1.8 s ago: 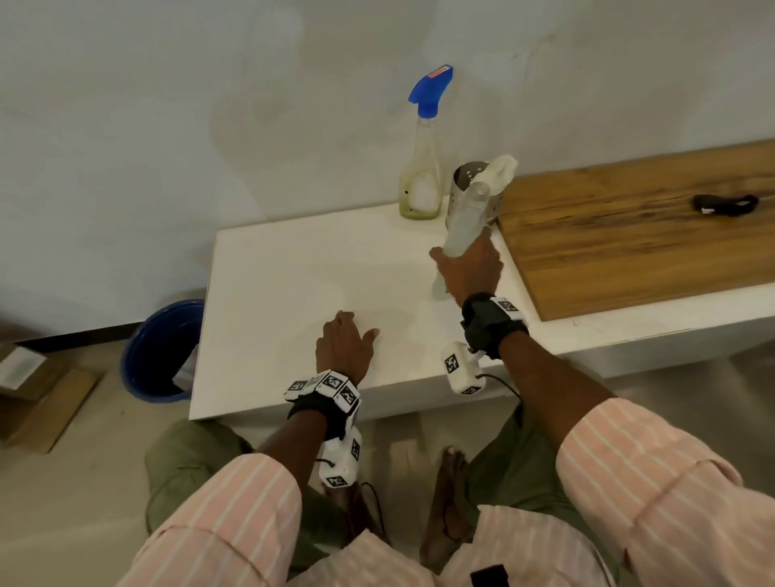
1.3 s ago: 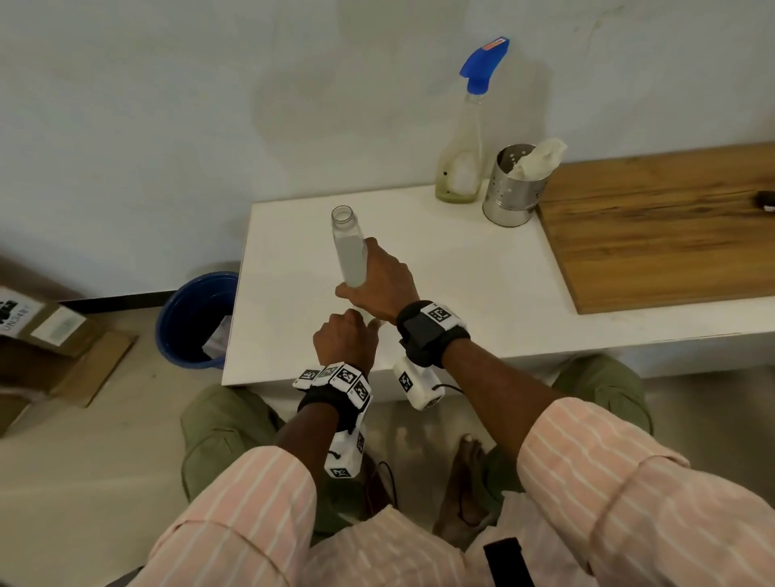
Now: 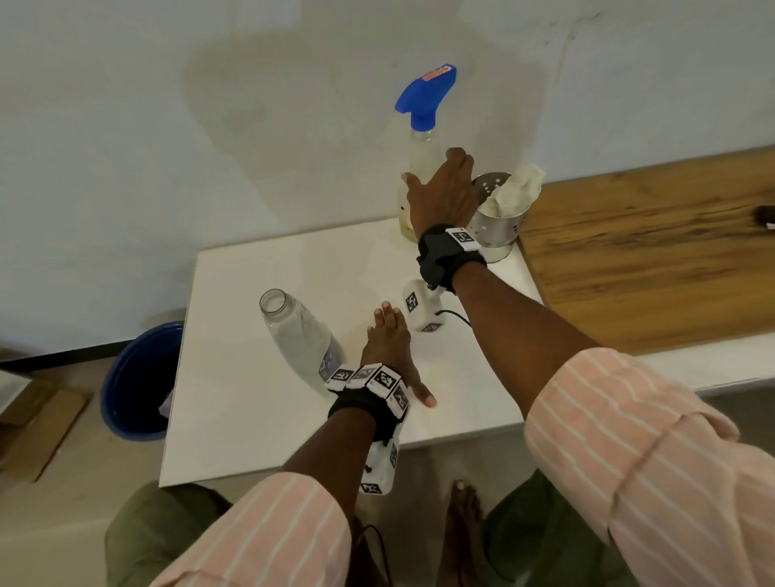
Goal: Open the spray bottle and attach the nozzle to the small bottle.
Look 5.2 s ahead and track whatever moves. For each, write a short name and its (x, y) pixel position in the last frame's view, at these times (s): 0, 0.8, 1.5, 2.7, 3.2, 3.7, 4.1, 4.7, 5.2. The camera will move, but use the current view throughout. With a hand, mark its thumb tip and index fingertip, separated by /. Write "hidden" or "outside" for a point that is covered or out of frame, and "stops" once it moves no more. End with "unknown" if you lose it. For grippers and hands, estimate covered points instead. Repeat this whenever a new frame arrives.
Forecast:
clear bottle with blue label: (304, 341) (304, 341) (304, 341) (304, 341) (304, 341) (304, 341) (304, 341) (303, 352) (302, 361)
yellowish clear spray bottle body: (418, 182) (421, 328) (427, 372) hidden hidden (441, 363) (430, 348) (413, 381) (413, 381)
blue spray nozzle: (425, 96) (429, 249) (447, 257) (460, 257) (448, 266) (426, 253) (249, 221) outside outside
left hand: (431, 401)/(389, 305) (394, 357)/(393, 326) (455, 277)/(437, 264) (467, 274)/(451, 259) (488, 285)/(447, 263) (459, 264)/(415, 254) (290, 242)/(292, 223) outside outside
right hand: (405, 173)/(444, 158) (399, 302)/(423, 292) (414, 293)/(430, 282) unknown

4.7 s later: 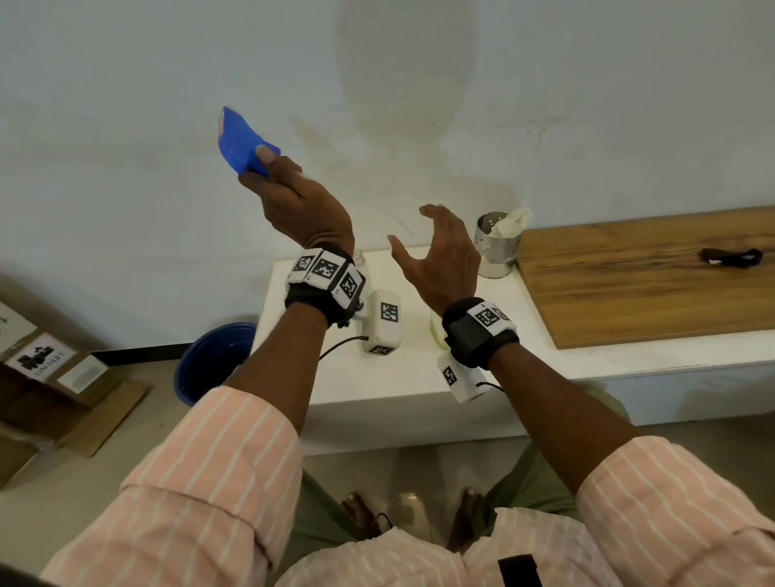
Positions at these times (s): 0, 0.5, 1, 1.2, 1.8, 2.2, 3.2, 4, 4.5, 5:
clear bottle with blue label: (364, 300) (360, 307) (361, 307) (360, 307) (364, 319) (366, 318) (368, 316) (365, 308) (370, 313) (366, 315)
blue spray nozzle: (243, 143) (156, 139) (214, 144) (295, 173) (351, 234) (352, 236) (359, 239) (350, 243) (354, 241) (347, 240)
left hand: (261, 156)/(277, 160) (178, 160)/(193, 157) (230, 160)/(239, 165) (309, 181)/(304, 188) (357, 249)/(353, 248) (365, 248)/(348, 247) (367, 257)/(344, 250) (348, 279)/(346, 265) (376, 279)/(359, 270) (366, 281)/(360, 265)
right hand: (394, 237)/(424, 215) (341, 264)/(361, 249) (341, 267)/(354, 254) (341, 263)/(354, 252) (355, 271)/(360, 267) (352, 287)/(363, 273) (352, 288)/(368, 274) (361, 260)/(370, 249) (346, 256)/(359, 243) (340, 253)/(353, 251)

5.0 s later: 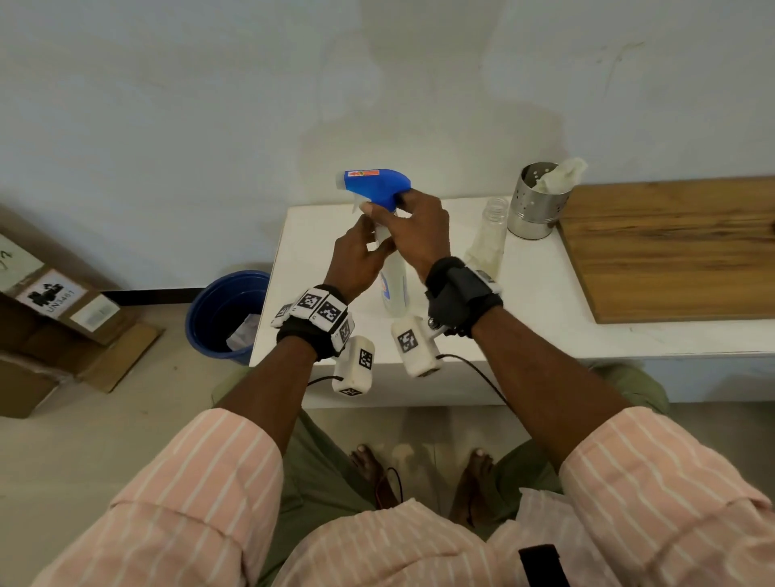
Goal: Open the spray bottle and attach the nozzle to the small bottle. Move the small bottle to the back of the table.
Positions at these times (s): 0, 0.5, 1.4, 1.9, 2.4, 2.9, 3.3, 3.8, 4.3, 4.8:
clear bottle with blue label: (392, 276) (391, 274) (396, 279) (397, 268) (389, 234) stops
yellowish clear spray bottle body: (488, 243) (488, 243) (488, 243) (487, 265) (381, 305) (270, 179) (268, 161) stops
left hand: (394, 236)/(387, 217) (391, 239)/(389, 217) (394, 241)/(390, 224) (422, 246)/(387, 231) (357, 293)/(328, 269) (323, 306)/(284, 257) (326, 310)/(294, 260) (326, 309)/(293, 246) (323, 304)/(281, 244) (290, 265)/(288, 256)
right hand: (367, 202)/(381, 200) (372, 200)/(386, 199) (376, 214)/(404, 198) (479, 211)/(512, 202) (350, 263)/(372, 246) (289, 179)/(287, 155) (274, 133)/(286, 115) (266, 130)/(290, 110) (264, 139)/(292, 114) (233, 156)/(251, 135)

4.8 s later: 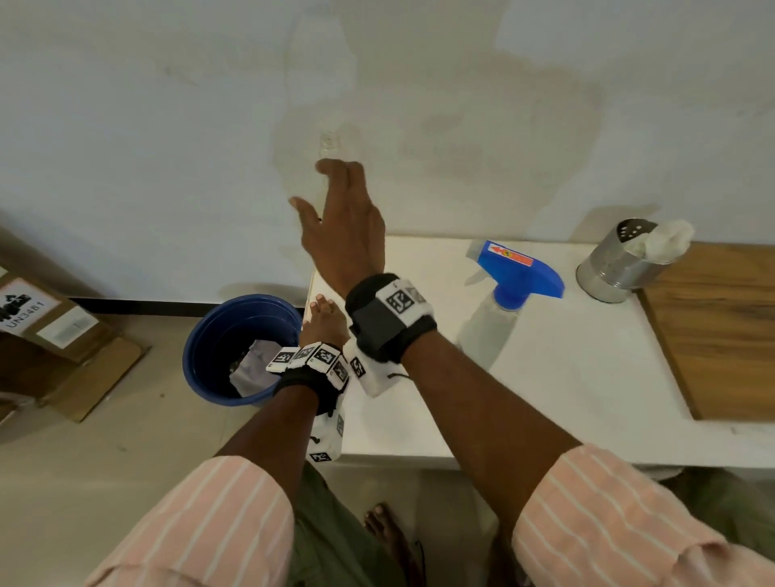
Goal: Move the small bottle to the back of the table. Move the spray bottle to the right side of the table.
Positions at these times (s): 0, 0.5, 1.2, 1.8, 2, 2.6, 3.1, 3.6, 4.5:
clear bottle with blue label: (486, 335) (486, 335) (452, 420) (465, 441) (467, 445) (522, 457) (611, 494) (568, 514) (638, 490)
blue spray nozzle: (517, 274) (517, 274) (387, 284) (418, 304) (421, 307) (499, 311) (624, 339) (462, 385) (626, 339)
left hand: (335, 320)/(330, 305) (513, 421)/(455, 327) (418, 403)/(422, 403) (446, 432)/(450, 431) (454, 439)/(457, 434) (503, 443)/(502, 440) (619, 471)/(632, 482) (524, 475)/(536, 483) (663, 468)/(660, 465)
right hand: (294, 197)/(319, 169) (532, 279)/(573, 244) (360, 287)/(378, 310) (386, 305)/(405, 331) (391, 311)/(411, 330) (470, 303)/(474, 330) (605, 333)/(606, 355) (426, 404)/(446, 420) (613, 386)/(641, 357)

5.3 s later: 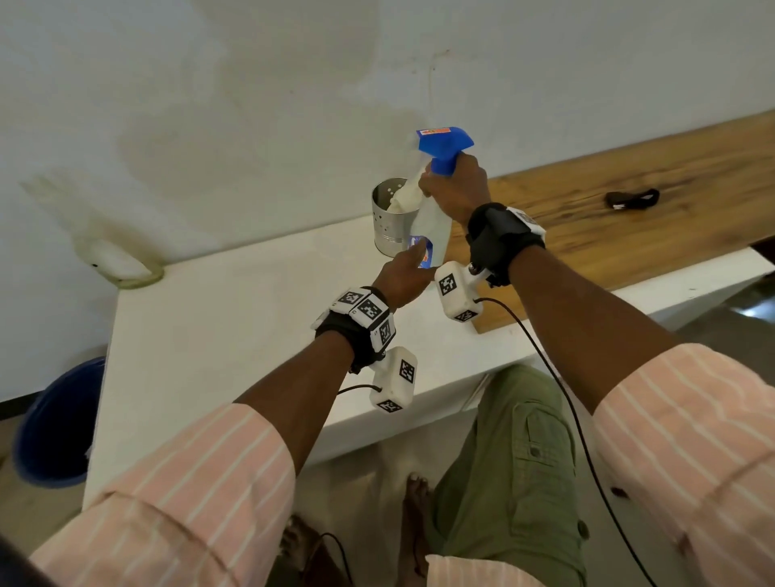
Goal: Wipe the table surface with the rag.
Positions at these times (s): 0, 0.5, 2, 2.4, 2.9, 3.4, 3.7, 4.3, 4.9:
small white rag: (409, 194) (409, 194) (375, 175) (318, 176) (340, 292) hidden hidden hidden (327, 371)
left hand: (439, 271)/(426, 243) (429, 268)/(424, 258) (332, 282)/(332, 286) (326, 283)/(324, 289) (330, 396)/(302, 324) (330, 408)/(301, 333) (342, 420)/(304, 340) (356, 419)/(322, 343) (321, 444)/(299, 354)
right hand: (421, 180)/(433, 174) (423, 187)/(453, 185) (366, 194)/(383, 188) (322, 177)/(327, 177) (333, 313)/(350, 286) (313, 339)/(323, 309) (365, 318)/(391, 295) (360, 352)/(370, 318) (335, 412)/(328, 377)

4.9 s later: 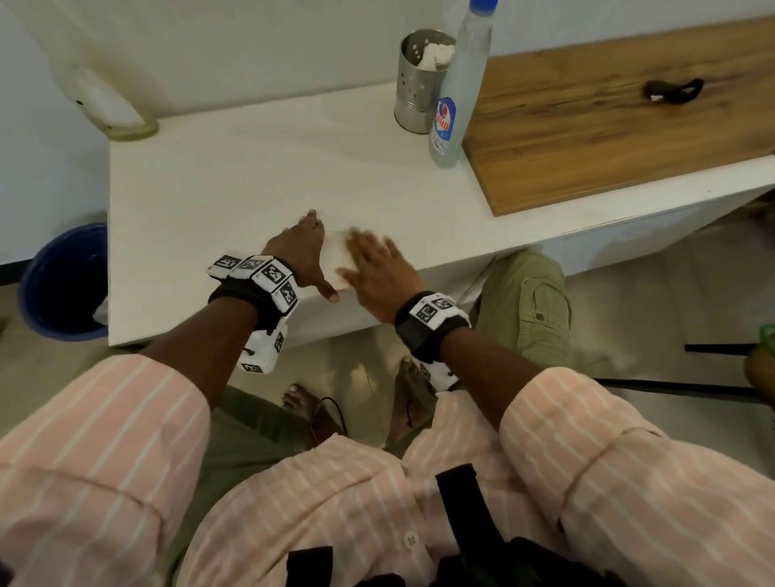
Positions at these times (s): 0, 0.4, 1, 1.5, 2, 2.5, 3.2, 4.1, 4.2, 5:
small white rag: (343, 238) (332, 240) (341, 171) (368, 113) (268, 100) (232, 118) (222, 125) (91, 180) (94, 186) (113, 237)
left hand: (337, 304)/(314, 221) (332, 297)/(314, 224) (304, 247)/(279, 180) (313, 233)/(278, 152) (313, 229)/(284, 172) (247, 239)/(186, 173) (219, 243)/(136, 187) (208, 248)/(138, 213) (207, 246)/(137, 224) (167, 291)/(127, 280)
right hand: (350, 278)/(343, 246) (328, 283)/(345, 241) (332, 203)/(342, 177) (334, 138)/(367, 122) (255, 129)/(269, 107) (223, 150)/(240, 124) (192, 162)/(227, 132) (111, 206)/(106, 181) (149, 185)/(157, 153) (151, 271)/(129, 235)

